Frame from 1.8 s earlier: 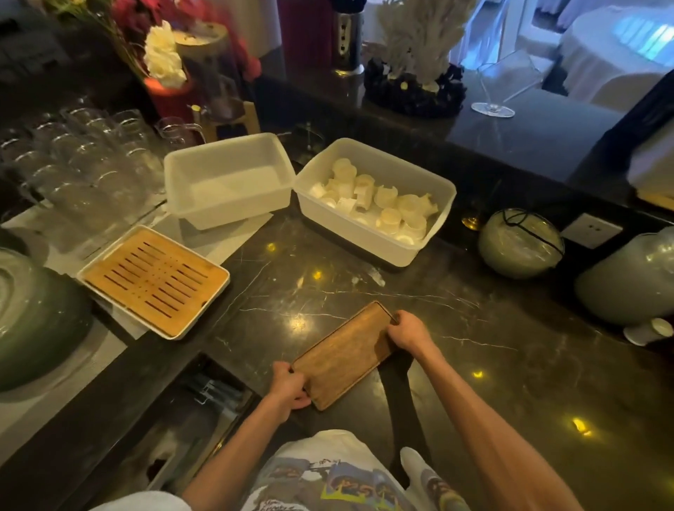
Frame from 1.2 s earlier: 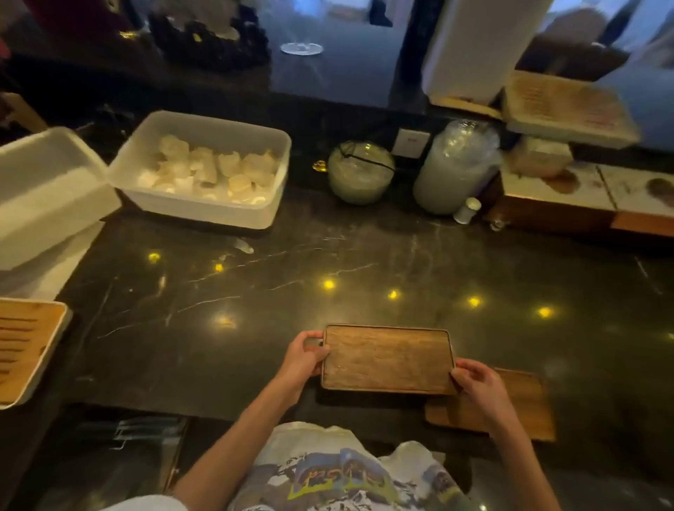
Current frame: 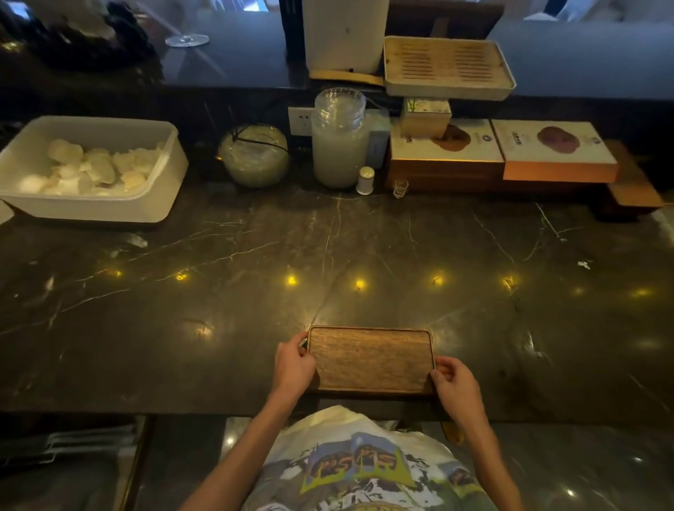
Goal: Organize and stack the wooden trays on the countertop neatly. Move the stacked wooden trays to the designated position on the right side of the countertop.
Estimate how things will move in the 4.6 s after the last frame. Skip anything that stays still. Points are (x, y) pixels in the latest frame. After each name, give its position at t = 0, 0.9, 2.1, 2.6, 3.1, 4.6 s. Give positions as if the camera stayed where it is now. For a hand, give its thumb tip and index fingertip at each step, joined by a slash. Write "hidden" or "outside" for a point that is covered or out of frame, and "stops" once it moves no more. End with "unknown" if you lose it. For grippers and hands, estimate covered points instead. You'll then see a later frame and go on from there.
rectangular wooden tray: (371, 359) (369, 359) (387, 334) (386, 334) (381, 334) (385, 293)
left hand: (315, 351)/(307, 330) (323, 361)/(325, 342) (336, 354)/(339, 322) (338, 353)/(338, 328) (345, 355)/(335, 322) (384, 289)/(372, 278)
right hand: (433, 371)/(432, 360) (426, 357)/(432, 342) (418, 360)/(418, 331) (363, 357)/(373, 309) (403, 364)/(416, 334) (414, 319)/(440, 332)

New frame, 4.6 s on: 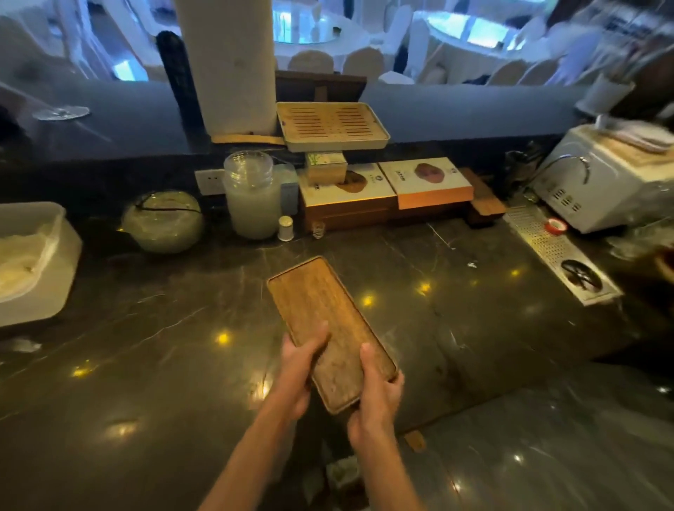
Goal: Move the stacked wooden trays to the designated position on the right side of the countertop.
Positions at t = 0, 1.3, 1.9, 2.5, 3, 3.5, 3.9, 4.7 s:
rectangular wooden tray: (331, 332) outside (616, 236) (528, 170) (480, 181) stops
left hand: (331, 329)/(315, 321) outside/(644, 299) (607, 239)/(591, 233) (522, 180)/(514, 178) (486, 201)/(479, 200) (487, 199)/(476, 204) (481, 190)/(478, 191) (472, 192)/(476, 194)
right hand: (361, 349)/(385, 353) outside (634, 240)/(617, 241) (537, 173)/(525, 176) (487, 182)/(482, 184) (491, 174)/(479, 182) (476, 168)/(469, 169) (497, 189)/(483, 192)

